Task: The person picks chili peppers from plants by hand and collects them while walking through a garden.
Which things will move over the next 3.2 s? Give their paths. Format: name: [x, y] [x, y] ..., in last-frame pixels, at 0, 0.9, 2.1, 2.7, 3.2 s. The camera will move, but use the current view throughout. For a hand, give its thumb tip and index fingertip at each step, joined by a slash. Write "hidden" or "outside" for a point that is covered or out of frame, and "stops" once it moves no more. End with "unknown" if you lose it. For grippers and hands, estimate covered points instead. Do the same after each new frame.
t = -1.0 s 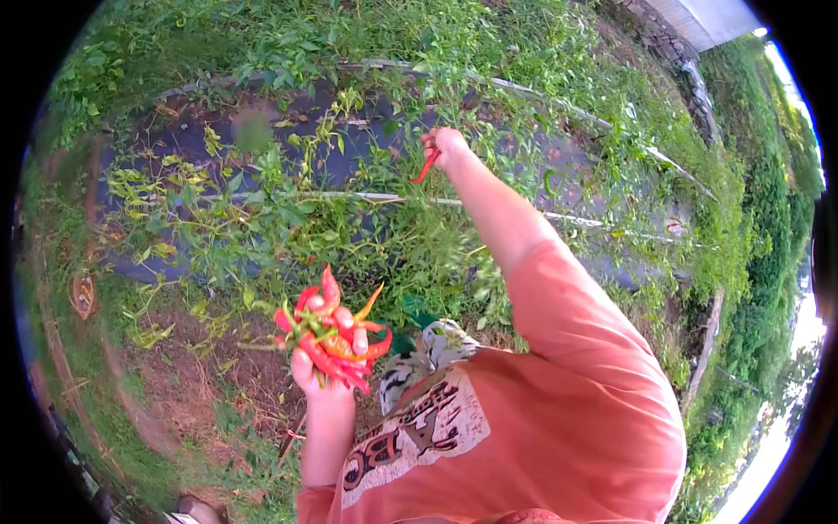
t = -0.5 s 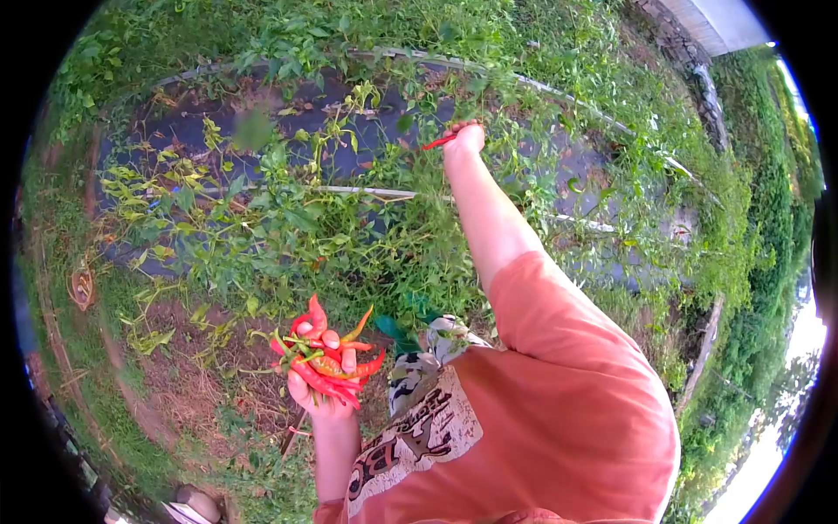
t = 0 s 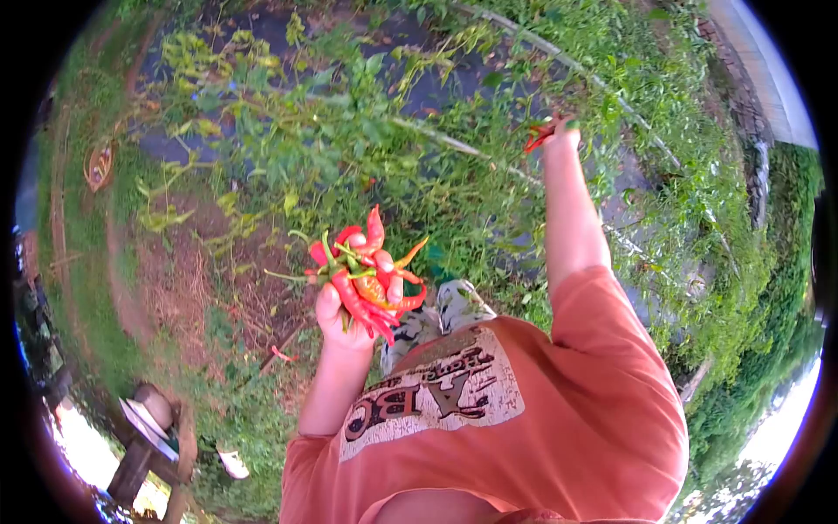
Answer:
large bunch of red and orange chili peppers: [365, 279] [270, 400] [91, 285] [70, 213] [60, 212]
small bunch of thin chili peppers: [541, 135] [391, 204] [438, 207] [87, 92] [69, 156]
left hand: [318, 294]/[358, 239] [248, 419]/[255, 371] [80, 299]/[84, 273] [65, 221]/[71, 207] [56, 217]/[61, 207]
right hand: [566, 112]/[556, 113] [373, 165]/[385, 151] [425, 160]/[428, 172] [81, 66]/[89, 57] [67, 141]/[70, 141]

